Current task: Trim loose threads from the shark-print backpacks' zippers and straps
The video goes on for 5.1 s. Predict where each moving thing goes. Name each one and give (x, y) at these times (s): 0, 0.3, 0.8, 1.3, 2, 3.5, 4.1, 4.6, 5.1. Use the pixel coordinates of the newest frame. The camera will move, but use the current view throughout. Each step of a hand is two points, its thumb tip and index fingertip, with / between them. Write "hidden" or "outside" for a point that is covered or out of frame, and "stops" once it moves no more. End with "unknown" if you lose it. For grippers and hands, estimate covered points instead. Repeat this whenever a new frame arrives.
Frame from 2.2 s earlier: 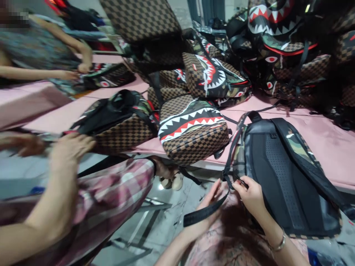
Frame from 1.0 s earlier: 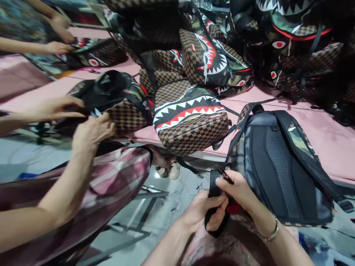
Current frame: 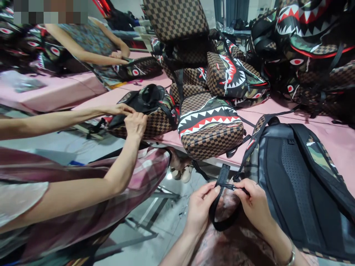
shark-print backpack with black padded back: (300, 185) (282, 178) (271, 167) (276, 169) (295, 175) (300, 179) (301, 181) (301, 180) (298, 178)
black thread snips with red loop: (236, 188) (240, 189) (243, 191) (262, 190) (254, 193) (277, 197) (262, 188) (265, 189) (261, 190)
left hand: (220, 188)/(221, 184) (225, 190)/(225, 190) (224, 191)/(228, 193) (240, 213)/(241, 206) (237, 193)/(237, 189) (220, 175)/(223, 182) (247, 167)/(247, 171) (249, 183)/(248, 178) (251, 183)/(251, 185)
right hand: (237, 188)/(234, 189) (237, 191)/(234, 187) (241, 196)/(239, 191) (249, 191)/(252, 193) (256, 193)/(253, 192) (279, 190)/(275, 187) (254, 184)/(252, 178) (254, 183)/(255, 185) (253, 187)/(252, 189)

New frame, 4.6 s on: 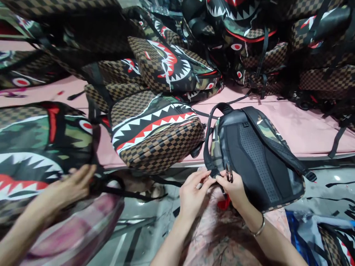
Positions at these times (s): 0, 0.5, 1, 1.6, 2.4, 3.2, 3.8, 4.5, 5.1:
black thread snips with red loop: (229, 177) (226, 180) (228, 180) (227, 178) (235, 177) (233, 176) (235, 176) (239, 174) (241, 170)
left hand: (213, 179)/(211, 173) (214, 178)/(215, 180) (212, 176)/(214, 176) (217, 177)/(217, 173) (216, 172)/(215, 171) (220, 173)/(220, 170) (221, 176)/(223, 176) (225, 178)/(229, 175) (224, 178)/(231, 175)
right hand: (217, 177)/(219, 178) (218, 180)/(218, 183) (220, 180)/(223, 185) (225, 175)/(219, 172) (236, 179)/(233, 172) (236, 177)/(231, 173) (235, 178)/(231, 174) (243, 176)/(241, 175) (243, 171)/(244, 171)

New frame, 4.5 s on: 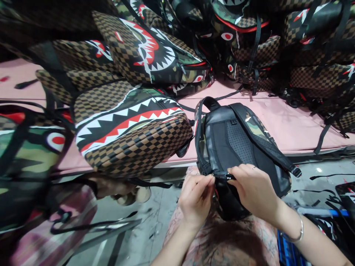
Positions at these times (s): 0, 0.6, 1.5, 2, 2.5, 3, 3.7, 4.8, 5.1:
shark-print backpack with black padded back: (241, 155) (242, 156) (242, 154) (242, 157) (245, 159) (244, 159) (247, 160) stops
black thread snips with red loop: (227, 177) (229, 173) (231, 173) (232, 172) (222, 162) (211, 166) (210, 167) (214, 175) (210, 181)
left hand: (212, 182)/(216, 178) (212, 182)/(219, 178) (216, 179)/(218, 179) (217, 179)/(220, 177) (203, 177)/(206, 172) (194, 175)/(197, 172) (200, 180)/(200, 178) (195, 180)/(195, 177) (191, 180)/(191, 178)
right hand: (232, 179)/(230, 178) (232, 174)/(232, 173) (237, 174)/(239, 177) (237, 172)/(240, 174) (214, 171)/(211, 161) (205, 165)/(203, 169) (201, 167)/(204, 174) (218, 175)/(211, 175) (199, 186)/(202, 184)

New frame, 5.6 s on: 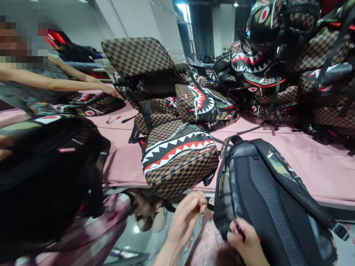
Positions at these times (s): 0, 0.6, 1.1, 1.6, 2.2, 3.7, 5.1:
shark-print backpack with black padded back: (269, 203) (264, 207) (245, 174) (257, 199) (260, 200) (251, 202) (250, 196)
black thread snips with red loop: (239, 228) (233, 186) (234, 187) (248, 199) (247, 203) (235, 176) (229, 169)
left hand: (205, 197)/(207, 201) (221, 200)/(220, 187) (230, 214)/(227, 199) (222, 195)/(224, 183) (228, 196)/(227, 187) (215, 201)/(217, 185) (215, 199)/(217, 186)
right hand: (226, 236)/(230, 239) (230, 190)/(230, 183) (228, 195)/(233, 197) (246, 197)/(246, 197) (241, 204)/(242, 206) (232, 181)/(235, 177) (225, 178)/(229, 173)

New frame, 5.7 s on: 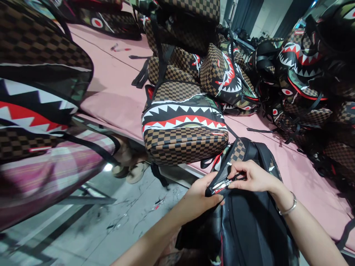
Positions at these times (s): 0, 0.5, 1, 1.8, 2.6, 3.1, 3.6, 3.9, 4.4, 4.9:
shark-print backpack with black padded back: (252, 205) (248, 202) (249, 200) (253, 210) (268, 210) (262, 213) (256, 218) (264, 208) (255, 204) (257, 204)
black thread snips with red loop: (230, 180) (246, 167) (237, 169) (234, 184) (244, 202) (260, 207) (312, 247) outside (271, 224) (286, 241)
left hand: (225, 198)/(228, 178) (223, 194)/(226, 174) (223, 194)/(226, 181) (233, 204)/(235, 182) (244, 205)/(241, 176) (229, 198)/(219, 174) (221, 201)/(216, 196) (278, 163)/(264, 167) (242, 208)/(241, 193) (260, 241)/(257, 239)
right hand: (229, 189)/(231, 182) (244, 172)/(243, 166) (239, 173)/(239, 169) (236, 186)/(234, 183) (251, 213)/(247, 206) (262, 215)/(263, 208) (304, 240)/(302, 238) (297, 265)/(293, 256) (261, 224)/(259, 226) (275, 242)/(272, 244)

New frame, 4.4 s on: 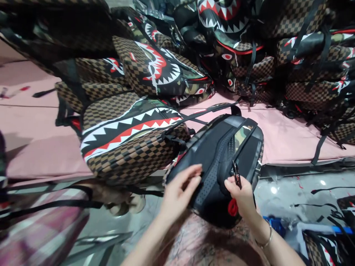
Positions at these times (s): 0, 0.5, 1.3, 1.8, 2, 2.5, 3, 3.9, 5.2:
black thread snips with red loop: (236, 176) (247, 181) (241, 195) (254, 201) (252, 202) (262, 192) (244, 187) (249, 175) (233, 169)
left hand: (200, 178)/(200, 167) (227, 192)/(226, 192) (225, 191)/(226, 194) (230, 200)/(233, 204) (229, 199)/(233, 204) (225, 191)/(226, 194) (230, 178)/(224, 163) (230, 167)/(229, 170) (215, 187)/(211, 181)
right hand: (226, 181)/(229, 182) (236, 186)/(238, 189) (245, 200)/(246, 195) (259, 209)/(261, 206) (256, 208)/(259, 204) (258, 193)/(257, 193) (236, 189)/(237, 193) (248, 179)/(246, 173) (228, 170)/(237, 178)

